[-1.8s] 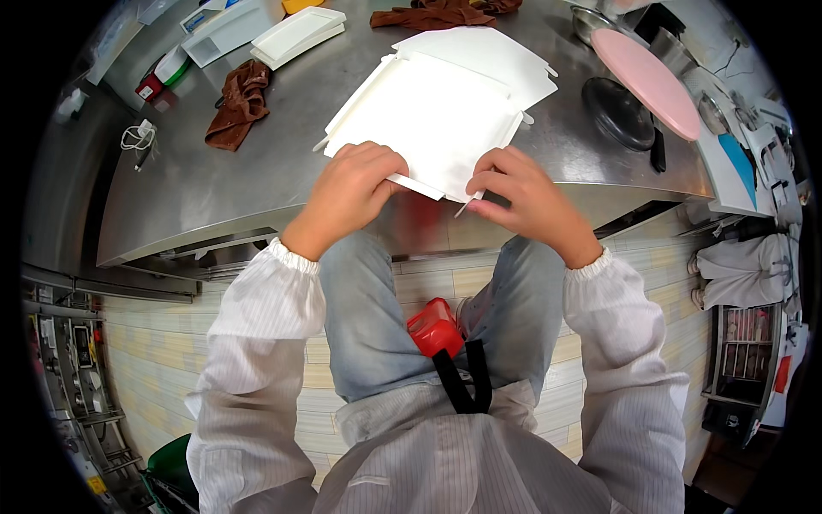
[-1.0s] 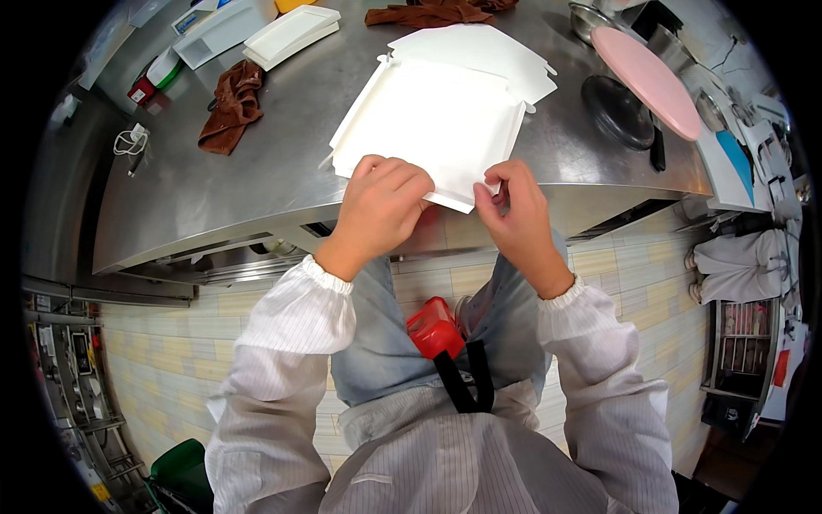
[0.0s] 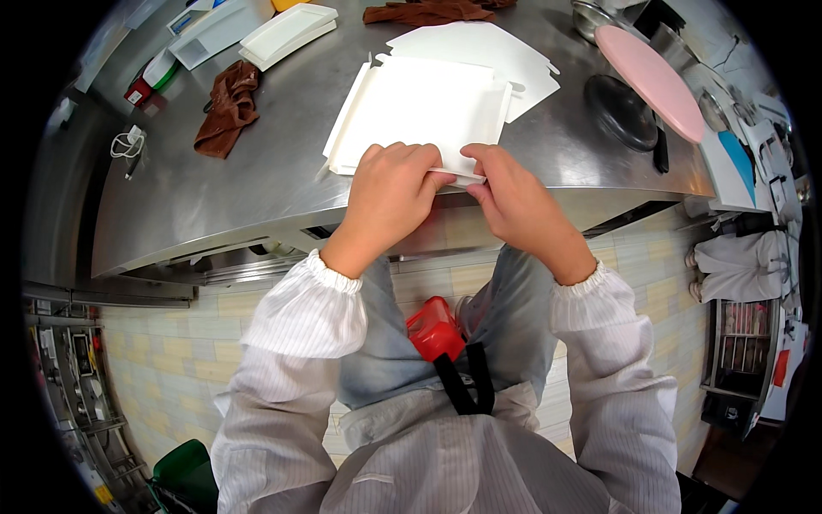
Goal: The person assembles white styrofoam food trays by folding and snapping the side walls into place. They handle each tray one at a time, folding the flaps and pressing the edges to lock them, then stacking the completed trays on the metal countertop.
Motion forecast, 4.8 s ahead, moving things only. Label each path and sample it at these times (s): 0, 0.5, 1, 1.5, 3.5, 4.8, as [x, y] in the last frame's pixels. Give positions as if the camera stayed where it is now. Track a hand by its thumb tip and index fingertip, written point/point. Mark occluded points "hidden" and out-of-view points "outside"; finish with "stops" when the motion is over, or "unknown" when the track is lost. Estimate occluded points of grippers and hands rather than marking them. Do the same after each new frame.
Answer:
white foldable food tray: [419, 120] [411, 116] [409, 115] [427, 116] [451, 120] [438, 102]
left hand: [448, 176]/[431, 178] [449, 180]/[442, 170] [443, 186]/[439, 166] [443, 197]/[436, 183] [438, 206]/[431, 194] [450, 171]/[460, 153]
right hand: [479, 189]/[466, 153] [476, 191]/[478, 148] [467, 189]/[459, 164] [467, 197]/[470, 173] [467, 205]/[470, 190] [475, 168]/[477, 150]

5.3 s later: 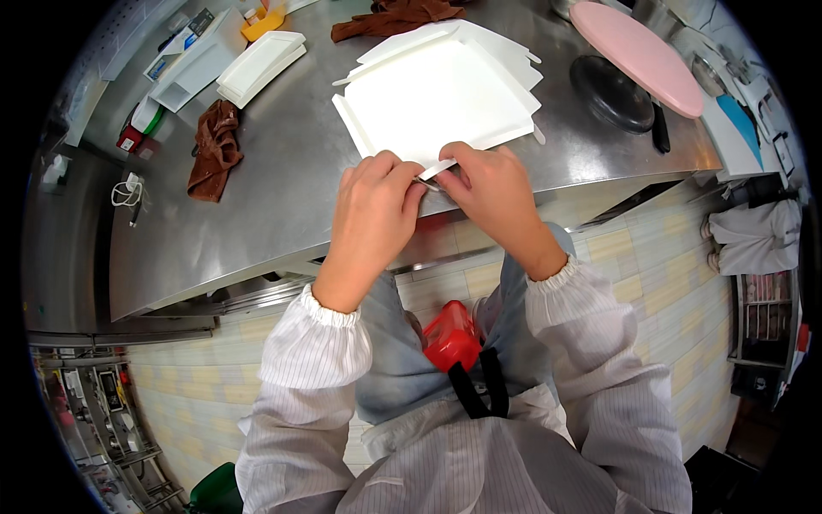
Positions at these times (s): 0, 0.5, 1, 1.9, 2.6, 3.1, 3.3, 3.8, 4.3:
white foldable food tray: [433, 104] [444, 110] [454, 112] [434, 107] [406, 103] [408, 111] [405, 114] [405, 121] [400, 124]
left hand: [418, 185]/[416, 172] [401, 183]/[400, 174] [393, 176]/[409, 162] [442, 182]/[450, 176] [458, 162]/[450, 151] [351, 187]/[343, 138] [340, 178]/[346, 134] [347, 191]/[357, 154] [341, 171]/[336, 150]
right hand: [439, 175]/[447, 161] [572, 142]/[562, 117] [500, 197]/[496, 183] [489, 178]/[485, 163] [465, 170]/[471, 159] [496, 163]/[502, 156] stops

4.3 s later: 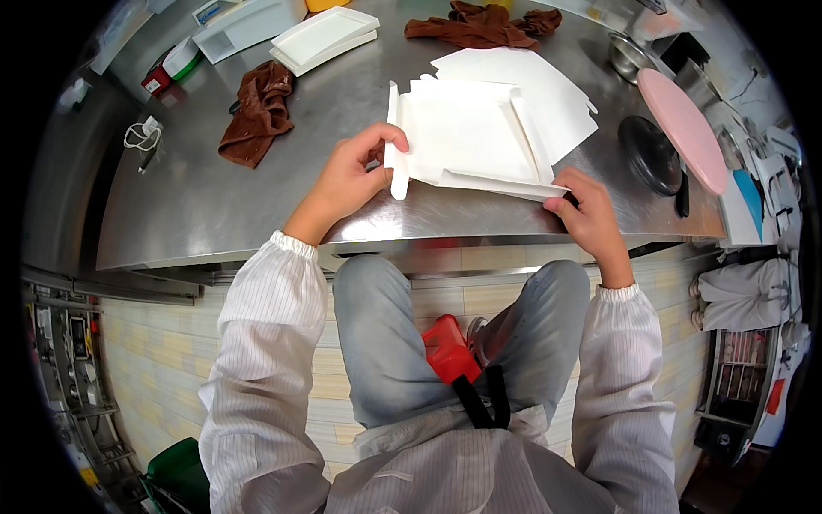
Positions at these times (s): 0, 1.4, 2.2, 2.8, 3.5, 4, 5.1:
white foldable food tray: [470, 139] [482, 143] [481, 136] [484, 131] [487, 134] [489, 136] [492, 145]
left hand: [402, 169]/[404, 147] [413, 192]/[445, 149] [425, 209]/[433, 180] [425, 191]/[420, 151] [433, 198]/[427, 166] [441, 188]/[439, 167] [437, 182]/[426, 183]

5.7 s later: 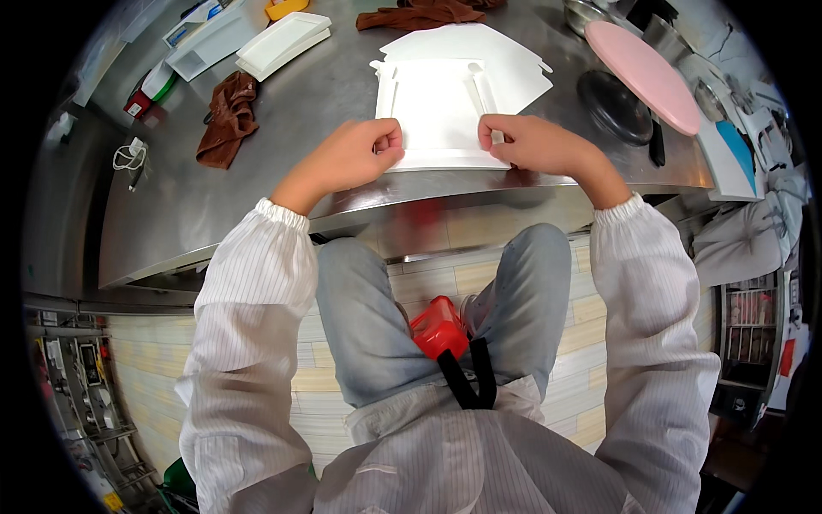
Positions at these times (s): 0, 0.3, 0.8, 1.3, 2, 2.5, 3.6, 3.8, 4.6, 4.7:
white foldable food tray: [438, 113] [439, 114] [437, 115] [441, 114] [435, 117] [427, 133] stops
left hand: [397, 152]/[388, 155] [398, 155]/[390, 157] [398, 163]/[391, 152] [399, 172]/[388, 160] [409, 183]/[393, 180] [403, 190]/[405, 185] [421, 220]/[414, 209] [424, 212]/[414, 200] [441, 234]/[435, 204] [443, 227]/[437, 197]
right hand: [497, 153]/[494, 152] [495, 174]/[505, 160] [488, 176]/[503, 169] [492, 178]/[498, 178] [491, 171]/[495, 171] [456, 213]/[461, 205] [454, 221]/[453, 207] [442, 226]/[441, 209] [490, 197]/[480, 196] [484, 198]/[473, 197]

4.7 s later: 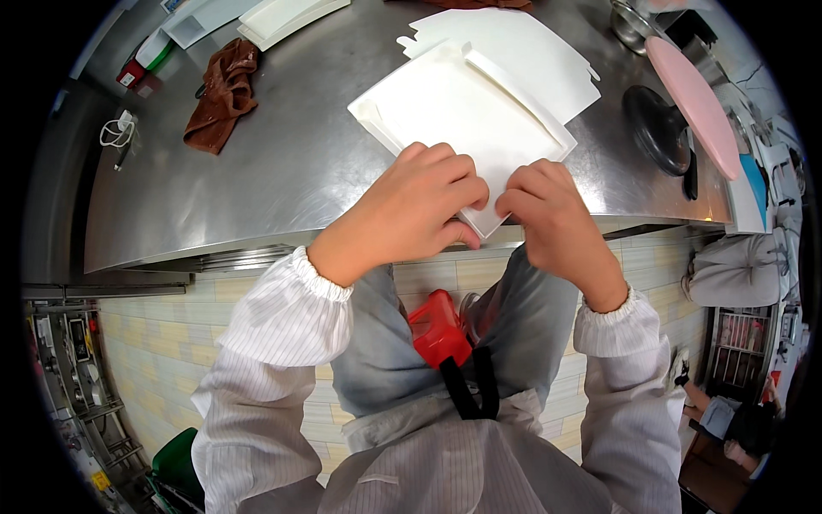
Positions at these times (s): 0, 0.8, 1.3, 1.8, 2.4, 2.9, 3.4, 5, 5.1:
white foldable food tray: [462, 134] [469, 125] [459, 124] [489, 146] [483, 140] [475, 144] [475, 126] [482, 126] [484, 126]
left hand: [471, 244]/[469, 210] [481, 230]/[471, 204] [423, 186]/[413, 179] [453, 235]/[459, 193] [450, 181]/[443, 177] [430, 207]/[436, 195] [482, 178]/[464, 165] [414, 185]/[406, 164] [418, 176]/[408, 162]
right hand: [519, 215]/[510, 215] [497, 228]/[500, 220] [517, 215]/[527, 204] [557, 185]/[553, 184] [515, 222]/[519, 209] [503, 224]/[517, 210] [502, 210]/[509, 188] [540, 212]/[548, 195] [539, 209]/[546, 191]

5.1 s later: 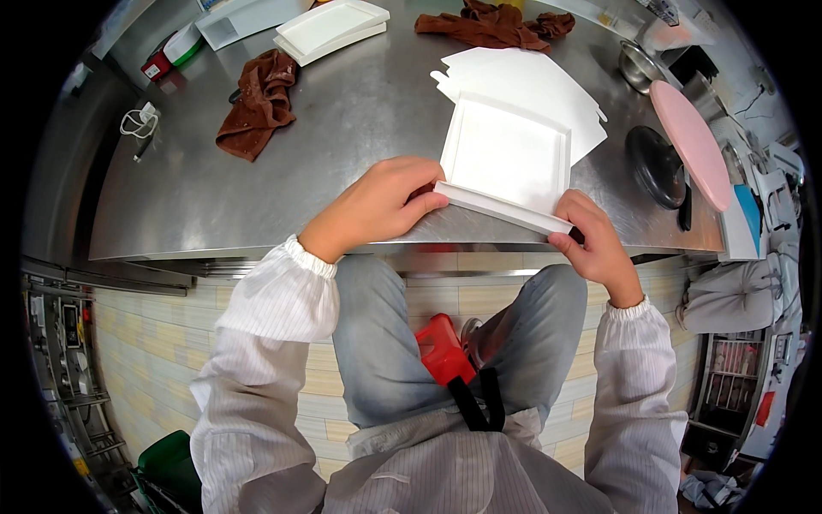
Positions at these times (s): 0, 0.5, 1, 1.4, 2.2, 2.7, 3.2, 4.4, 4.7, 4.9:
white foldable food tray: [506, 162] [506, 161] [505, 162] [504, 170] [507, 169] [493, 174] [490, 165] [490, 166] [468, 159] [468, 160]
left hand: [445, 203]/[437, 190] [460, 185]/[435, 194] [456, 186]/[433, 182] [450, 227]/[446, 207] [454, 226]/[449, 219] [476, 232]/[466, 225] [456, 222]/[458, 217] [477, 243]/[471, 240] [486, 232]/[478, 226] [493, 230]/[490, 221]
right hand: [549, 238]/[556, 223] [547, 223]/[550, 209] [552, 225]/[550, 214] [541, 241]/[552, 230] [518, 235]/[521, 233] [502, 240]/[504, 234] [499, 250]/[500, 242] [499, 260]/[500, 251] [505, 236]/[507, 233] [527, 227]/[530, 225]

